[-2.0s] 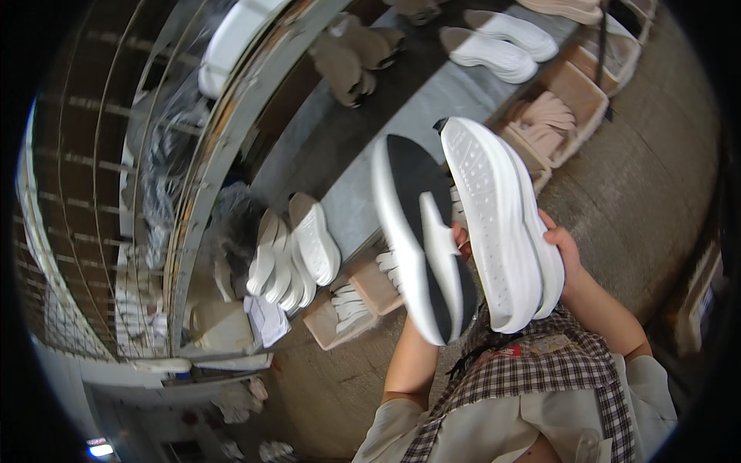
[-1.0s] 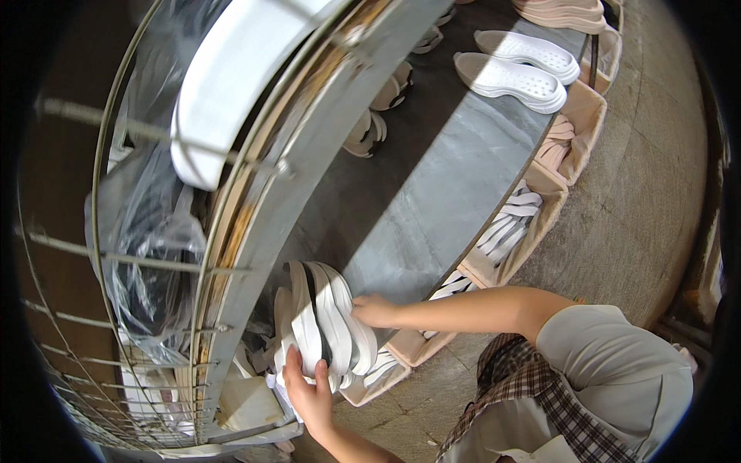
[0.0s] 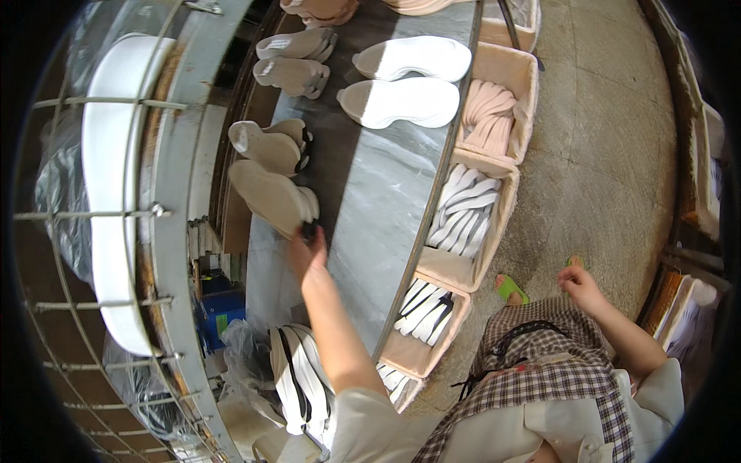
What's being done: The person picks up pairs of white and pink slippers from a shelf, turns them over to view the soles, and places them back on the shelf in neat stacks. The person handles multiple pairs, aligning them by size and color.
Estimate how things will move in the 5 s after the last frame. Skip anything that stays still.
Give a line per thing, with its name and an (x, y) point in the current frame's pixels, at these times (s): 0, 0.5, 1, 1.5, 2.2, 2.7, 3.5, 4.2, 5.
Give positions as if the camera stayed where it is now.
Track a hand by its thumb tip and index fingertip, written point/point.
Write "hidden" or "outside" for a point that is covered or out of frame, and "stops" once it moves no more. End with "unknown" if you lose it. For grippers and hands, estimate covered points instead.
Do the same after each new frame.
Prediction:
second bunch of white and black soles: (276, 199) (421, 274) (494, 282) (568, 273) (571, 279) (565, 265) (550, 270) (573, 266) (576, 302)
left hand: (299, 227)/(300, 221) (481, 341)/(440, 319) (499, 326)/(469, 294) (571, 247)/(586, 233) (570, 258)/(592, 242) (551, 262)/(572, 247) (543, 262)/(563, 244) (529, 269)/(545, 245) (580, 331)/(535, 285)
right hand: (562, 283)/(560, 278) (459, 249)/(434, 264) (539, 269)/(503, 245) (632, 238)/(585, 220) (631, 244)/(599, 212) (634, 302)/(613, 225) (627, 335)/(621, 252) (618, 298)/(615, 230) (621, 320)/(600, 244)

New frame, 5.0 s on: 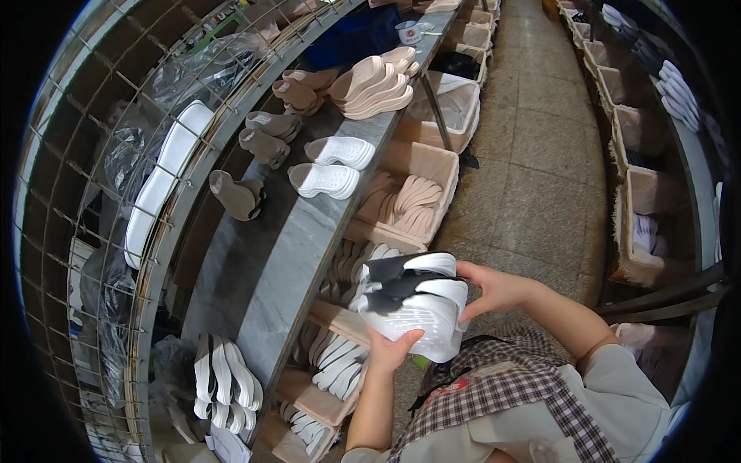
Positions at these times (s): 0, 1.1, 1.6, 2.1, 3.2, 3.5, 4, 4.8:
second bunch of white and black soles: (413, 306) (436, 303) (434, 304) (424, 308) (432, 305) (429, 306) (383, 303) (377, 297)
left hand: (422, 330)/(385, 296) (429, 337)/(381, 308) (433, 337)/(376, 316) (389, 332)/(402, 297) (422, 324)/(394, 296) (418, 330)/(397, 298) (390, 288)/(385, 265) (375, 302)/(404, 278)
right hand: (459, 321)/(437, 268) (462, 312)/(425, 262) (462, 300)/(425, 259) (464, 303)/(419, 261) (455, 307)/(419, 256) (460, 303)/(420, 259) (428, 271)/(402, 253) (407, 328)/(404, 273)

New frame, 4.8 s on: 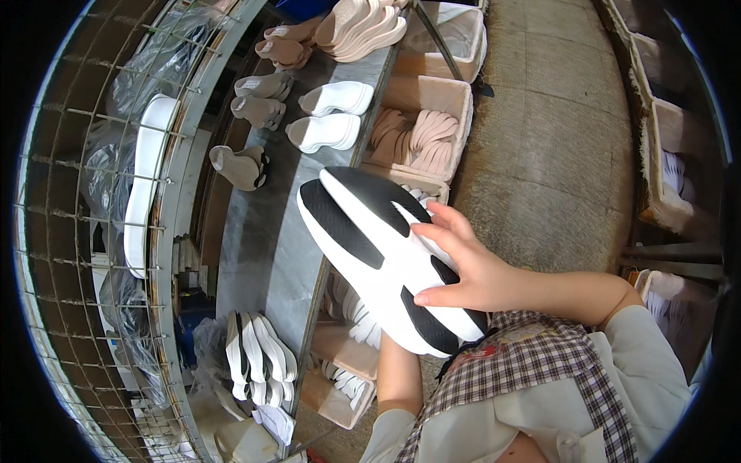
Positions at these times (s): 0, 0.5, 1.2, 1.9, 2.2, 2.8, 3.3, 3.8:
second bunch of white and black soles: (391, 260) (409, 252) (414, 256) (417, 254) (431, 251) (432, 241) (464, 233) (391, 261)
left hand: (390, 264)/(421, 233) (361, 290)/(383, 251) (356, 269)/(389, 243) (374, 271)/(404, 246) (396, 259)/(423, 235) (415, 245)/(426, 225) (446, 247)/(420, 215) (378, 278)/(373, 260)
right hand: (424, 298)/(418, 231) (510, 224)/(455, 202) (508, 237)/(456, 222) (506, 237)/(450, 222) (489, 259)/(447, 217) (503, 240)/(456, 213) (499, 233)/(453, 228) (416, 266)/(399, 233)

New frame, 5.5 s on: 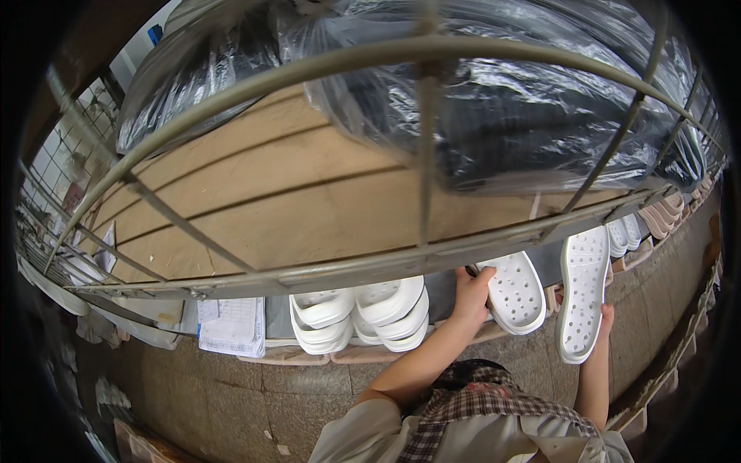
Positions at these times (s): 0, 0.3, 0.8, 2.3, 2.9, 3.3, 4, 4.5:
second bunch of white and black soles: (548, 292) (542, 291) (526, 283) (528, 269) stops
pair of nested white soles: hidden hidden hidden (253, 325) (256, 298) (258, 315) stops
white perforated sole: (388, 299) (388, 299) (388, 299) (419, 295) (511, 323) (564, 299) (550, 253) (569, 258)
white perforated sole: hidden hidden hidden hidden (398, 281) (398, 281) (404, 288) (479, 300)
left hand: (493, 270)/(465, 251) (491, 274)/(465, 255) (491, 285)/(458, 264) (230, 318)/(222, 296) (241, 301)/(224, 282) (274, 352)/(239, 327) (405, 342)/(400, 318) (441, 390)/(449, 382)
right hand: (604, 306)/(576, 283) (584, 302)/(566, 281) (555, 269)/(541, 251) (445, 270)/(441, 240) (538, 382)/(548, 329) (580, 350)/(594, 298) (565, 265)/(563, 246) (477, 364)/(496, 299)

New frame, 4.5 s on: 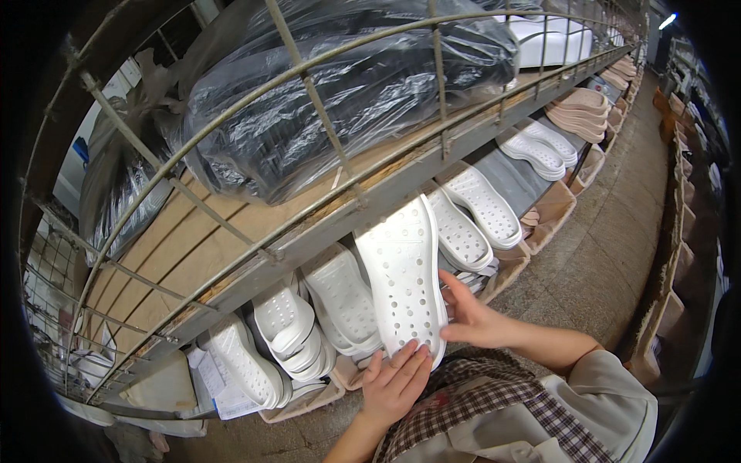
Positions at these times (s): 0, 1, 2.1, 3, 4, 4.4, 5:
white perforated sole: (403, 278) (496, 204) (488, 203) stops
white perforated sole: (284, 315) (288, 321) (466, 219) (472, 230) hidden hidden hidden
white perforated sole: hidden hidden (284, 329) (439, 271) (443, 217) stops
white perforated sole: (344, 295) (344, 295) (344, 295) (344, 295) (345, 309) (388, 273) (334, 308)
white perforated sole: hidden hidden hidden (287, 332) (275, 334) (231, 363) (276, 334)
left hand: (421, 370)/(426, 359) (309, 349)/(286, 332) (327, 366)/(288, 348) (439, 380)/(453, 365) (347, 371)/(316, 347) (283, 396)/(256, 384) (335, 370)/(317, 347)
right hand: (438, 334)/(434, 271) (514, 188)/(516, 181) (479, 212)/(467, 195) (470, 281)/(461, 244) (374, 296)/(381, 263) (415, 259)/(405, 238) (356, 306)/(357, 278)

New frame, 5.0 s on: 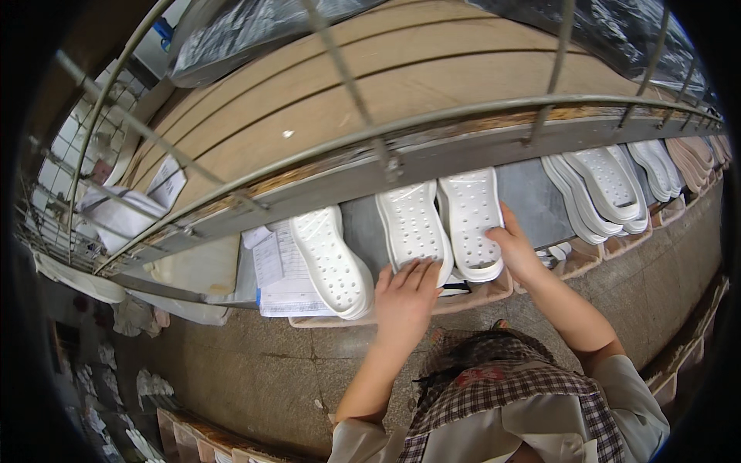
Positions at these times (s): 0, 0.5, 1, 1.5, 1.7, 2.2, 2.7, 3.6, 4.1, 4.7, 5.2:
pair of nested white soles: (332, 263) (334, 257) (335, 269) (369, 277) (377, 293) (410, 321) (407, 332) (400, 212) (400, 205) (491, 212) (491, 212)
left hand: (438, 293)/(434, 261) (319, 260)/(291, 251) (323, 299)/(321, 276) (354, 343)/(325, 311) (356, 326)/(338, 302) (400, 371)/(368, 333) (400, 385)/(361, 347) (381, 192)/(393, 199) (355, 193)/(393, 192) (353, 305)/(308, 297) (528, 345)/(542, 342)
right hand: (488, 229)/(489, 202) (403, 350)/(398, 309) (351, 330)/(367, 284) (401, 351)/(382, 297) (419, 347)/(398, 302) (436, 341)/(415, 320) (436, 346)/(415, 325) (519, 305)/(519, 287) (493, 193)/(474, 186) (649, 200)/(651, 190) (574, 114)/(575, 112)

